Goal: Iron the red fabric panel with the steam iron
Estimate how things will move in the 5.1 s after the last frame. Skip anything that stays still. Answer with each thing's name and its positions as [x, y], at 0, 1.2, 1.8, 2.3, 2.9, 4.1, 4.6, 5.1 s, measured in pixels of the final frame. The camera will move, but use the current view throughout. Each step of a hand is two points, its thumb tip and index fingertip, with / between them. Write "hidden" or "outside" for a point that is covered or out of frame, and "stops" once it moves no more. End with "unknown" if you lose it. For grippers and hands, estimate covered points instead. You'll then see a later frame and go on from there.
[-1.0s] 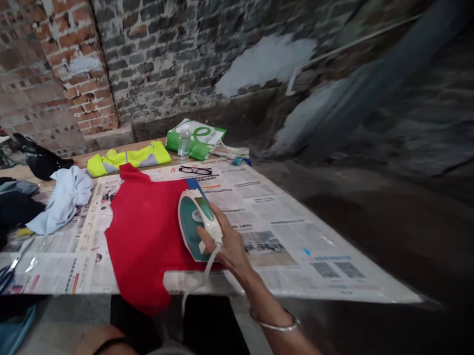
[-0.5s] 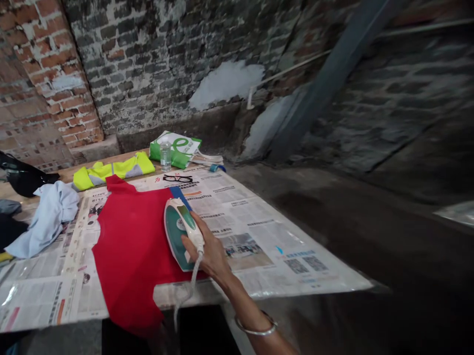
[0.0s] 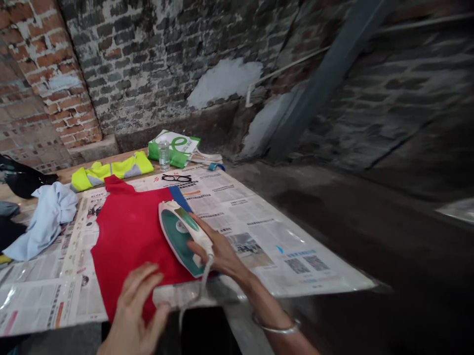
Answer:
white and teal steam iron: [184, 238] [115, 223] [184, 253] [138, 263] [141, 260] [154, 212] [169, 231] [171, 206]
right hand: [189, 240]/[185, 217] [116, 221]/[121, 217] [199, 250]/[194, 244] [155, 257]/[148, 254] [154, 259]/[147, 253] [157, 211]/[158, 192] [172, 228]/[175, 205] [174, 204]/[175, 185]

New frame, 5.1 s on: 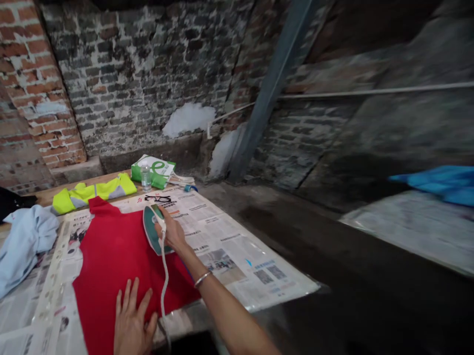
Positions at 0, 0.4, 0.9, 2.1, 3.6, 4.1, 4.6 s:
white and teal steam iron: [156, 229] [174, 262] [177, 263] [179, 262] [130, 221] [169, 242] [163, 248]
left hand: [143, 308]/[148, 288] [143, 303]/[147, 285] [152, 297]/[154, 278] [150, 290]/[151, 269] [111, 256]/[91, 242] [109, 262]/[97, 246] [159, 304]/[148, 271]
right hand: [159, 226]/[159, 208] [178, 260]/[174, 234] [182, 261]/[178, 237] [183, 257]/[179, 235] [137, 218]/[128, 212] [168, 235]/[169, 229] [162, 241]/[165, 224]

